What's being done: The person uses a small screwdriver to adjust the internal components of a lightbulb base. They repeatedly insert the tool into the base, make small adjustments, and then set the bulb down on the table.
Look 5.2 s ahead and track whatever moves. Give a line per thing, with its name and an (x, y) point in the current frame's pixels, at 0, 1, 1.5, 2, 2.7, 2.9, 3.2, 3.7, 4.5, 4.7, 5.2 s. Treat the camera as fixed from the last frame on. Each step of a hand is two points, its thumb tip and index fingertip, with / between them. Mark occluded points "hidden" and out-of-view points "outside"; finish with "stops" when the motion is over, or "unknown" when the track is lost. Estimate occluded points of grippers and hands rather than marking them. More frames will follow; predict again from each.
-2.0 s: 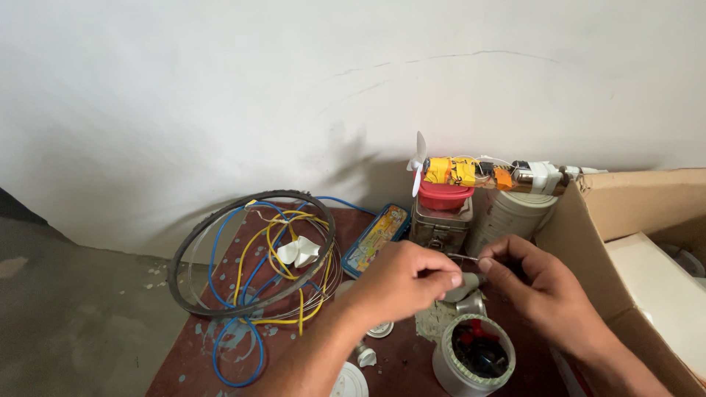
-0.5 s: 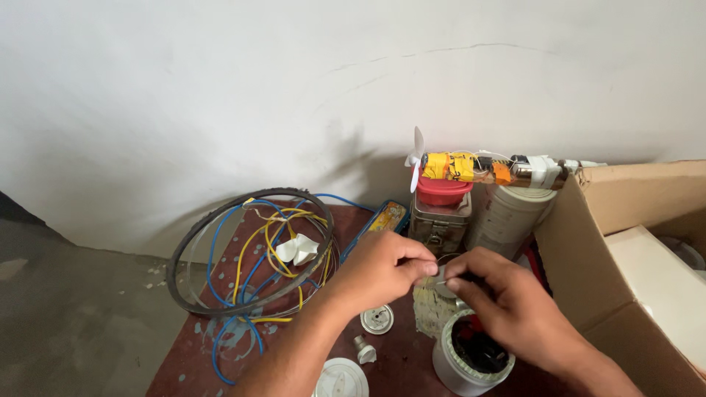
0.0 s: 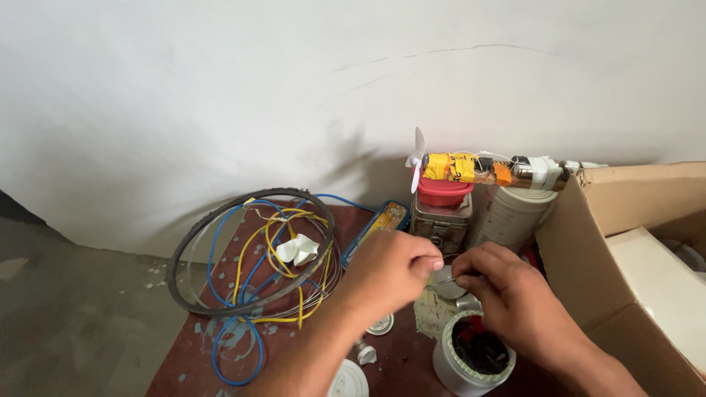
small black-handled screwdriver: (461, 273) (465, 291) (466, 299) (453, 271) (454, 267) (459, 269) (464, 271) (464, 269) (460, 266) (460, 264) (465, 259)
left hand: (437, 264)/(442, 264) (449, 278)/(451, 278) (443, 288)/(442, 284) (439, 272)/(440, 271) (452, 255)/(446, 262) (451, 257)/(446, 266) (454, 259)/(449, 280) (456, 261)/(458, 274) (453, 258)/(461, 261) stops
right hand: (466, 284)/(462, 274) (467, 285)/(461, 274) (464, 306)/(461, 288) (464, 279)/(454, 272) (459, 286)/(444, 273) (464, 285)/(468, 281) (462, 281)/(478, 275) (469, 282)/(483, 277) (460, 282)/(477, 282) (461, 275)/(456, 280) (472, 270)/(481, 259)

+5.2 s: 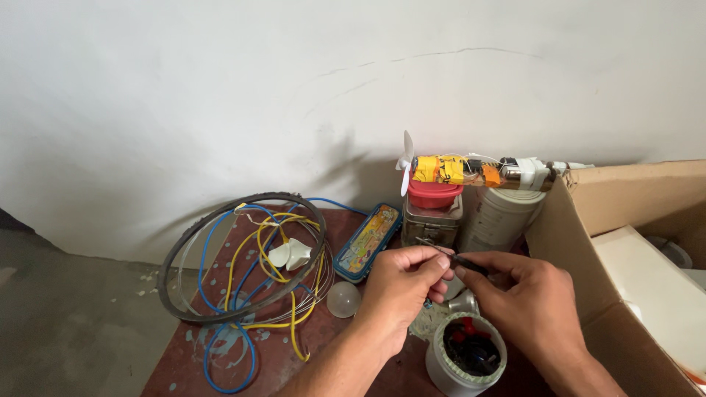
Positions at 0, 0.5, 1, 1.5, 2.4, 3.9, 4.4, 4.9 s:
left hand: (446, 260)/(453, 259) (443, 260)/(452, 258) (444, 261)/(453, 258) (448, 260)/(450, 268) (451, 266)/(459, 273) (446, 270)/(456, 273) (443, 265)/(450, 269) (447, 263)/(456, 267)
right hand: (464, 270)/(473, 259) (464, 273)/(455, 271) (465, 269)/(472, 254) (464, 276)/(470, 258) (467, 275)/(474, 259) (467, 277)/(472, 263) (457, 269)/(441, 292) (447, 281)/(459, 271)

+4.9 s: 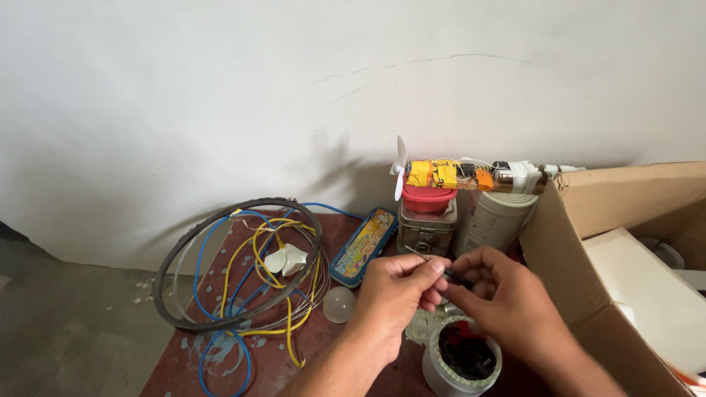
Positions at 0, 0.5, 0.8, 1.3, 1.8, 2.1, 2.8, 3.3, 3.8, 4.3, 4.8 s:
small black-handled screwdriver: (447, 272) (450, 273) (447, 276) (460, 257) (469, 250) (460, 259) (475, 260) (484, 267) (473, 260) (464, 264) (460, 265)
left hand: (440, 265)/(450, 269) (439, 266)/(449, 268) (436, 263)/(447, 272) (435, 265)/(440, 251) (444, 268)/(439, 284) (438, 280)/(433, 285) (444, 282)/(440, 282) (446, 288)/(443, 285) (435, 281)/(433, 280) (432, 283)/(430, 281) (435, 277)/(434, 276)
right hand: (440, 283)/(452, 272) (456, 280)/(457, 265) (451, 289)/(440, 311) (470, 262)/(452, 274) (478, 254)/(462, 260) (464, 263)/(453, 271) (460, 258)/(463, 267) (448, 267)/(442, 263) (460, 267)/(447, 268) (472, 270)/(451, 273) (459, 283)/(455, 274)

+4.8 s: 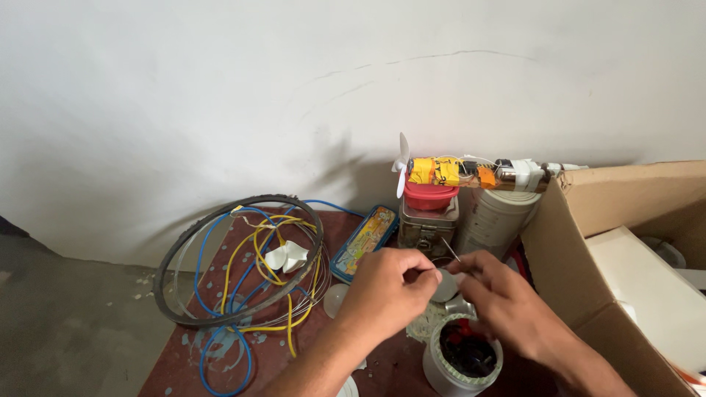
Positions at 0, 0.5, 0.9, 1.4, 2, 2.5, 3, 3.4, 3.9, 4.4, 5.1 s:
small black-handled screwdriver: (461, 264) (457, 271) (451, 269) (449, 270) (446, 272) (443, 275) (452, 263) (454, 273) (446, 277) stops
left hand: (436, 275)/(435, 274) (435, 274)/(434, 273) (432, 269)/(429, 269) (428, 267)/(429, 266) (424, 267)/(426, 271) (430, 262)/(427, 273) (428, 272)/(436, 290) (427, 277)/(435, 298) (429, 278)/(426, 288) (433, 264)/(426, 293) (421, 288)/(439, 289)
right hand: (460, 281)/(456, 273) (452, 282)/(462, 290) (458, 274)/(440, 280) (449, 271)/(435, 282) (454, 277)/(440, 284) (448, 281)/(433, 284) (455, 269)/(452, 267) (454, 275)/(450, 271) (450, 290)/(453, 308) (445, 289)/(441, 299) (448, 281)/(442, 292)

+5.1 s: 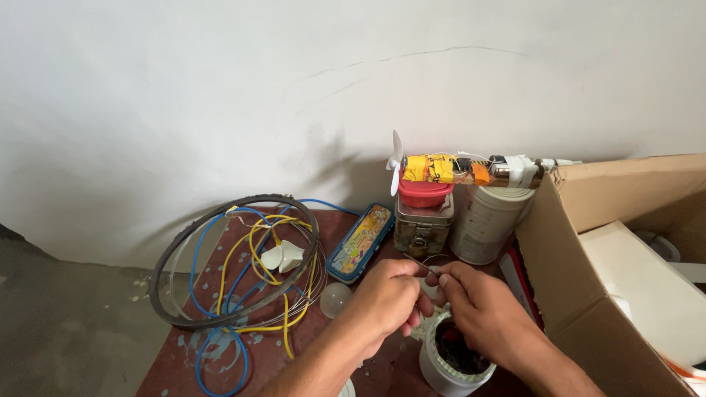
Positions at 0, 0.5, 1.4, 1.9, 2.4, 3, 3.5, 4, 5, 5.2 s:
left hand: (415, 285)/(433, 285) (426, 267)/(422, 295) (416, 252)/(421, 279) (418, 252)/(416, 282) (422, 257)/(422, 285) (415, 252)/(418, 285) (421, 252)/(423, 283) (421, 252)/(424, 282) (421, 261)/(421, 286) (430, 273)/(426, 284)
right hand: (441, 278)/(436, 289) (440, 283)/(431, 281) (438, 284)/(434, 280) (441, 274)/(425, 288) (440, 284)/(446, 263) (436, 285)/(438, 264) (440, 265)/(424, 280) (435, 282)/(437, 260) (434, 280)/(432, 271) (441, 290)/(430, 272)

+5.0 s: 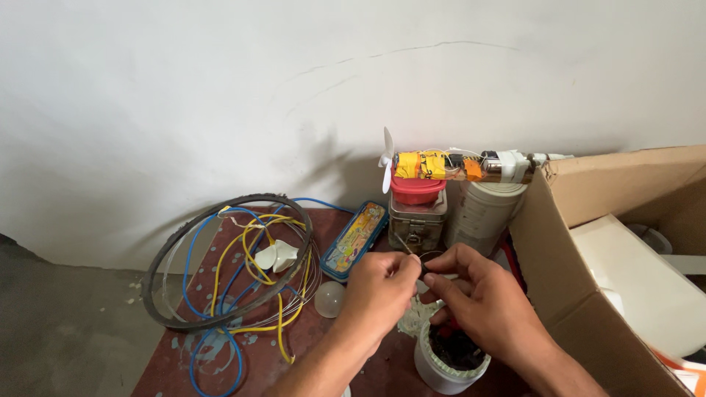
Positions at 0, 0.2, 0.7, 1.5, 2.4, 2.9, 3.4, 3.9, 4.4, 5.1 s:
small black-handled screwdriver: (425, 270) (428, 276) (444, 272) (440, 253) (499, 238) (512, 235) (517, 234) (512, 238) (521, 237) (524, 235)
thin wire strand: (427, 254) (427, 255) (432, 256) (427, 258) (444, 259) (451, 245) (442, 233) (435, 238) (426, 241) hidden
left hand: (416, 259)/(417, 284) (425, 270)/(421, 282) (428, 273)/(425, 275) (420, 267)/(427, 276) (423, 277)/(424, 284) (407, 254)/(413, 261) (378, 246)/(392, 238) (376, 232)/(375, 241) (346, 243)/(349, 243) (294, 250)/(301, 252)
right hand: (429, 277)/(427, 269) (436, 287)/(425, 270) (435, 279)/(444, 268) (446, 265)/(430, 261) (479, 234)/(471, 240) (493, 229)/(487, 234) (501, 229)/(490, 233) (496, 237)/(488, 240) (503, 235)/(501, 240) (503, 231)/(501, 235)

